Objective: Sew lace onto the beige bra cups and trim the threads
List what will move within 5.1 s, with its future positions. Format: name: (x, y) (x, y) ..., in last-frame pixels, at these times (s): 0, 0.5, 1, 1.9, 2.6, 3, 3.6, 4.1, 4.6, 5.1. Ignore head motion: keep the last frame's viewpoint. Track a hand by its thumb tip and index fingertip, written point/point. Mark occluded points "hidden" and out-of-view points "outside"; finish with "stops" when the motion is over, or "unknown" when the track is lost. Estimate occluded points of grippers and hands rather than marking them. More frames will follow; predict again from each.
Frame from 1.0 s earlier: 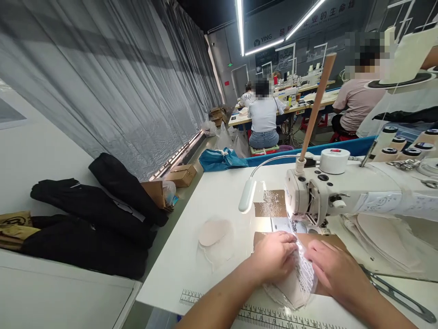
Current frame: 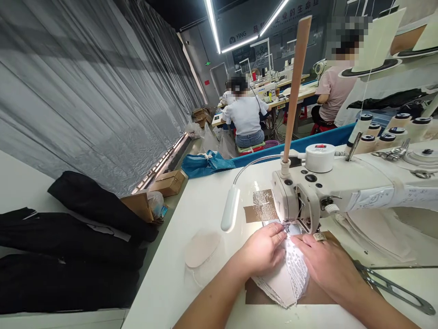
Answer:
beige bra cup with white lace: (286, 272) (283, 254) (282, 258) (284, 255) (280, 249) (280, 249) (281, 252) (285, 256) (284, 253) (282, 248)
left hand: (286, 252)/(289, 234) (288, 265)/(288, 261) (283, 255)/(280, 261) (288, 269)/(296, 266) (288, 271)/(301, 265) (289, 270)/(301, 265) (291, 274)/(299, 257) (287, 271)/(294, 249) (285, 263)/(293, 243) (281, 258)/(289, 239)
right hand: (310, 248)/(293, 241) (318, 258)/(300, 250) (313, 259)/(297, 248) (332, 278)/(302, 269) (327, 273)/(306, 270) (323, 268)/(305, 266) (325, 271)/(301, 265) (322, 269)/(302, 268) (316, 264)/(299, 262) (312, 258)/(296, 256)

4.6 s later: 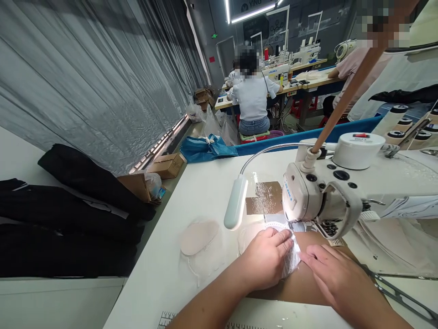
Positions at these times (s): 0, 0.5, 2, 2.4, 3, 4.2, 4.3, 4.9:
beige bra cup with white lace: (285, 249) (283, 244) (272, 218) (281, 264) (282, 266) (284, 267) (284, 265) (280, 249)
left hand: (285, 260)/(296, 241) (281, 254)/(291, 235) (277, 235)/(285, 226) (285, 246)/(288, 242) (292, 257)/(293, 244) (291, 255)/(293, 241) (291, 253)/(293, 240) (283, 256)/(292, 248)
right hand: (319, 264)/(301, 260) (316, 258)/(298, 254) (313, 246)/(294, 233) (313, 248)/(294, 239) (312, 259)/(294, 253) (314, 253)/(295, 246) (314, 252)/(295, 243) (312, 254)/(292, 244)

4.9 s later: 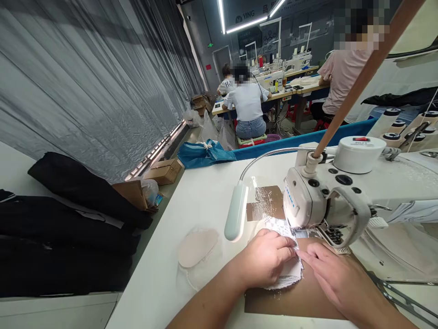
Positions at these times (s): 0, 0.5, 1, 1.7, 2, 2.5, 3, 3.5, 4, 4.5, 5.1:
beige bra cup with white lace: (283, 258) (284, 257) (281, 245) (275, 232) stops
left hand: (287, 265)/(296, 256) (291, 259)/(296, 248) (290, 254)/(294, 243) (286, 248)/(289, 236) (295, 267)/(295, 250) (291, 266)/(289, 256) (289, 260)/(295, 250) (289, 261)/(295, 252) (292, 262)/(295, 246) (293, 268)/(295, 259) (293, 265)/(293, 257)

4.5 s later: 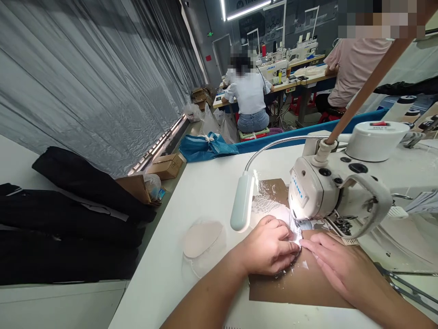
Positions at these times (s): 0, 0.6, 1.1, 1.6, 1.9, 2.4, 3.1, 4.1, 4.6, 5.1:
beige bra cup with white lace: (278, 221) (279, 221) (278, 219) (277, 217) (277, 215) (273, 212) (267, 206) (278, 268) (277, 268) (281, 270)
left hand: (298, 259)/(299, 250) (297, 255)/(297, 248) (297, 247)/(299, 236) (297, 250)/(299, 240) (296, 251)/(299, 242) (294, 243)/(298, 233) (285, 236)/(283, 216) (285, 234)/(284, 237) (291, 236)/(289, 237) (292, 238)/(290, 240)
right hand: (321, 253)/(300, 244) (321, 251)/(300, 240) (323, 252)/(300, 243) (325, 243)/(304, 228) (323, 249)/(298, 236) (323, 244)/(299, 230) (319, 248)/(299, 233) (308, 266)/(295, 254) (309, 263)/(295, 254) (312, 260)/(297, 254)

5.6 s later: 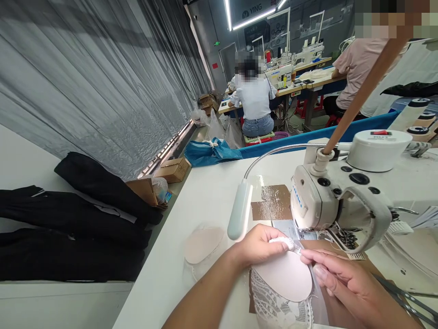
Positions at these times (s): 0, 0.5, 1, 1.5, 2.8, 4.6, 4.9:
beige bra cup with white lace: (283, 281) (284, 282) (333, 284) (316, 292) (314, 288) (286, 277) (285, 277)
left hand: (296, 248)/(292, 251) (295, 248)/(298, 249) outside/(342, 314) (312, 261)/(298, 242) (308, 245)/(296, 242) (286, 245)/(267, 215) (290, 253)/(292, 240)

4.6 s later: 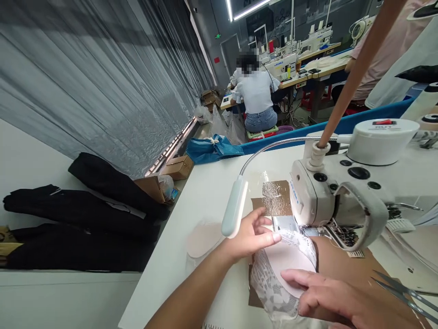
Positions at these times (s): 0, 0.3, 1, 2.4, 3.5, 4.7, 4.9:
beige bra cup with white lace: (284, 272) (282, 272) (278, 269) (277, 273) (285, 304) stops
left hand: (284, 241)/(267, 211) (289, 248)/(292, 236) (291, 240)/(293, 230) (287, 243)/(291, 228) (302, 272)/(301, 267) stops

